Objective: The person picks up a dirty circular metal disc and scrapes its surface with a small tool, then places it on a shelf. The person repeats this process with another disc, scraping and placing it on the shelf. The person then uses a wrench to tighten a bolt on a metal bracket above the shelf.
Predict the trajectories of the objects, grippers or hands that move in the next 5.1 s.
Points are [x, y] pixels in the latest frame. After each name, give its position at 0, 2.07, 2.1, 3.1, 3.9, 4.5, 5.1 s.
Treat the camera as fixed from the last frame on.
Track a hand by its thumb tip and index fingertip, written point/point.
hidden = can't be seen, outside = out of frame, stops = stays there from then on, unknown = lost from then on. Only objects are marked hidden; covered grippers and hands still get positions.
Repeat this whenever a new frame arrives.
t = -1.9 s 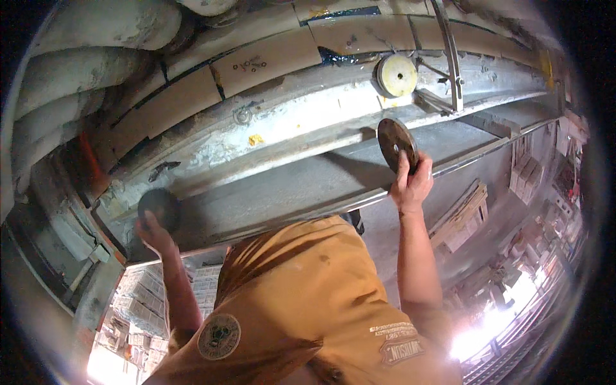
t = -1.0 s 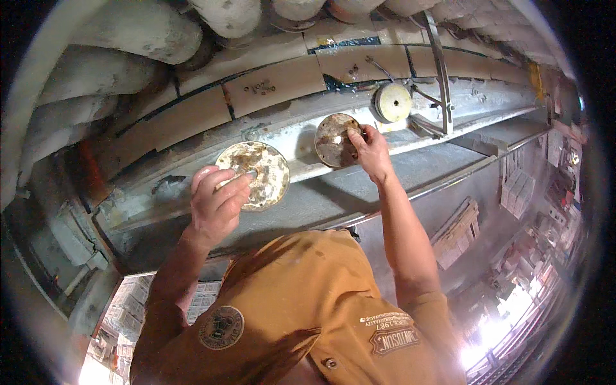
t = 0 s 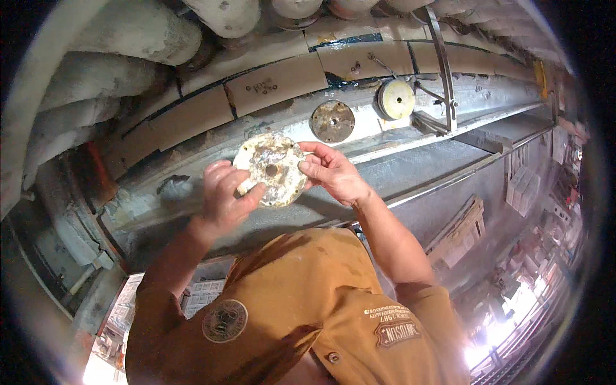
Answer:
dirty white-stained metal disc with black back: [270, 170] [289, 157] [289, 156] [451, 197] [493, 231] [492, 233] [451, 200]
left hand: [254, 189]/[261, 183] [258, 161]/[262, 149] [258, 161]/[263, 149] [285, 170]/[289, 161] [279, 165]/[284, 163] [281, 162]/[286, 162] [298, 170]/[304, 167]
right hand: [303, 164]/[294, 150] [318, 161]/[316, 145] [318, 161]/[316, 145] [450, 220]/[457, 200] [478, 234]/[489, 235] [473, 232]/[483, 232] [456, 217]/[461, 205]

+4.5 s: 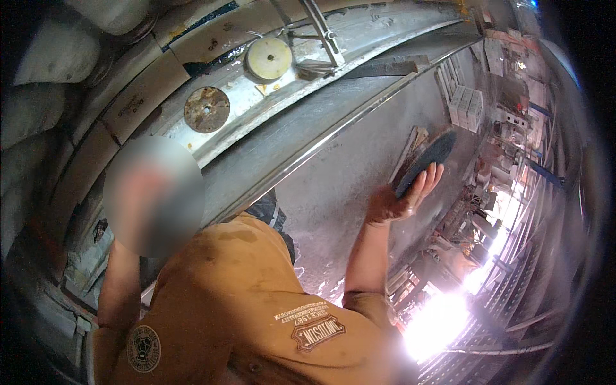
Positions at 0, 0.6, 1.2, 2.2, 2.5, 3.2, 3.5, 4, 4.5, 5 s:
dirty white-stained metal disc with black back: [424, 164] [357, 141] [268, 171] [281, 189] [453, 219] [364, 171] [407, 156] [349, 149] [236, 203] [229, 181]
left hand: [152, 174]/[160, 170] [164, 175]/[173, 169] [227, 171]/[231, 155] [246, 175]/[263, 175] [212, 157]/[234, 164] [183, 170]/[196, 169] [176, 174]/[187, 173] [179, 178]/[192, 179] [204, 179]/[226, 177] [197, 181]/[209, 162]
right hand: [399, 170]/[411, 166] [370, 160]/[373, 143] [290, 178]/[283, 158] [304, 195]/[301, 184] [450, 209]/[438, 208] [390, 154]/[378, 150] [430, 156]/[416, 142] [371, 154]/[356, 147] [270, 204]/[267, 195] [262, 176]/[262, 157]

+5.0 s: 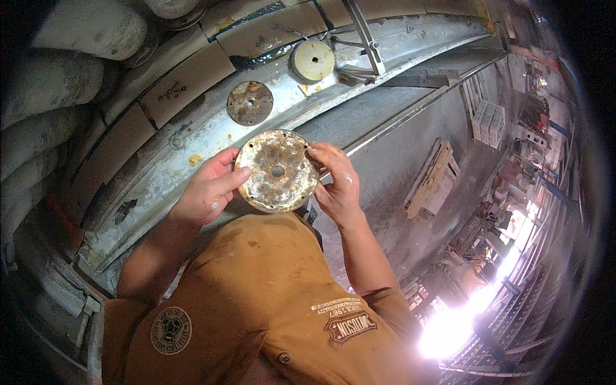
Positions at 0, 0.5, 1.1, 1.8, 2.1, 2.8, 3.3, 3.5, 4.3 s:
dirty white-stained metal disc with black back: [277, 171] [270, 170] [274, 170] [490, 232] [392, 143] [398, 159] [282, 186] [283, 173] [260, 164]
left hand: [248, 168]/[259, 152] [242, 171]/[251, 152] [247, 169]/[259, 152] [279, 152]/[288, 164] [252, 167]/[259, 173] [243, 160]/[254, 171] [258, 176]/[277, 165] [257, 178]/[274, 160] [236, 170]/[248, 153]
right hand: [308, 170]/[312, 152] [296, 168]/[311, 138] [299, 170]/[313, 140] [496, 210]/[486, 215] [409, 139]/[398, 137] [417, 161]/[402, 149] [313, 200]/[315, 192] [321, 172]/[323, 160] [302, 158]/[301, 142]

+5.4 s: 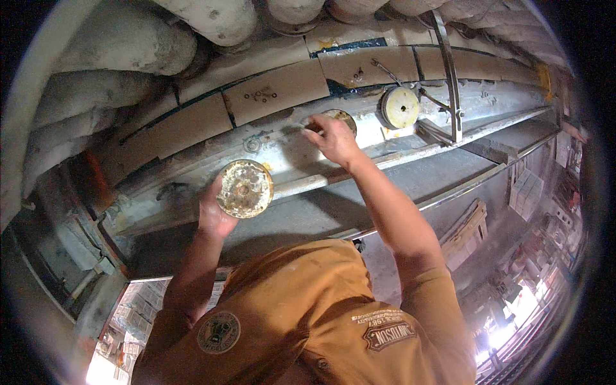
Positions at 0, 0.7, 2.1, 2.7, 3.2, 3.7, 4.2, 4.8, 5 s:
dirty white-stained metal disc with black back: [244, 189] [234, 197] [279, 192] [278, 189] [278, 190] [279, 191] [281, 193] stops
small metal bolt: hidden [263, 98] [297, 168] stops
left hand: [217, 177]/[239, 169] [205, 189]/[222, 182] [269, 189]/[269, 170] [272, 186]/[269, 172] [275, 189]/[271, 174] [272, 187]/[269, 169] [275, 188]/[275, 168] stops
right hand: [306, 133]/[309, 123] [272, 99]/[269, 93] [304, 175]/[305, 168] [301, 170]/[313, 170] [299, 166]/[313, 171] [296, 164]/[308, 169] [296, 164]/[308, 169] [299, 165]/[311, 173] [298, 165]/[311, 167]

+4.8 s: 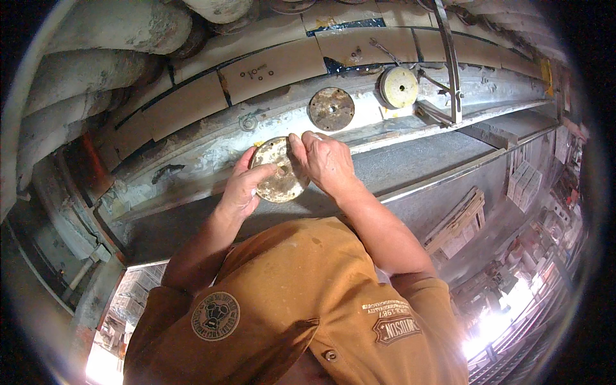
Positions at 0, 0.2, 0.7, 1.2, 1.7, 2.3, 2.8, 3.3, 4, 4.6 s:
left hand: [274, 165]/[275, 145] [273, 164]/[276, 143] [273, 164]/[275, 145] [276, 165]/[276, 148] [276, 167]/[274, 149] [273, 163]/[273, 146] [265, 158]/[273, 143] [253, 140]/[278, 142] stops
right hand: [296, 140]/[309, 149] [295, 139]/[308, 142] [300, 148]/[310, 144] [300, 150]/[310, 149] [300, 149]/[311, 150] [297, 143]/[313, 149] [304, 153]/[314, 143] [301, 147]/[313, 145] [296, 143]/[309, 143] [305, 148]/[311, 146]

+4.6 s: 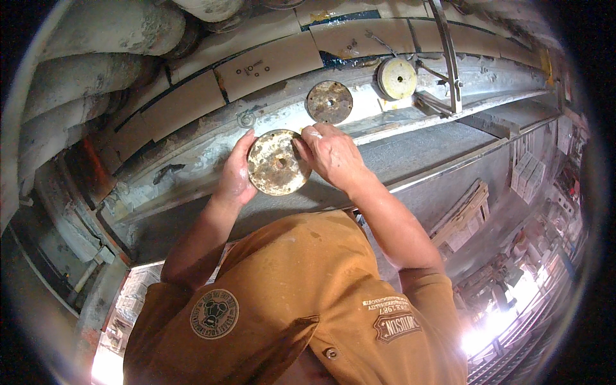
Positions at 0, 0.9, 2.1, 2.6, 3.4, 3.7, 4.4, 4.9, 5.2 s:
dirty white-stained metal disc with black back: [280, 163] [282, 163] [279, 157] [278, 150] [277, 149] [279, 157] [285, 166] [286, 166] [286, 156]
small metal bolt: [295, 140] [297, 140] [302, 137] [313, 152] [305, 169] [301, 156] [295, 145] stops
left hand: [249, 133]/[277, 135] [266, 153]/[275, 137] [262, 151]/[268, 134] [259, 150]/[267, 129] [259, 153]/[265, 127] [264, 153]/[269, 133] [286, 160]/[287, 148] [286, 162]/[286, 153] [284, 162]/[282, 152]
right hand: [302, 143]/[309, 140] [301, 143]/[310, 142] [310, 147]/[312, 141] [315, 159]/[320, 154] [308, 175]/[313, 169] [307, 163]/[312, 158] [301, 152]/[310, 149] stops

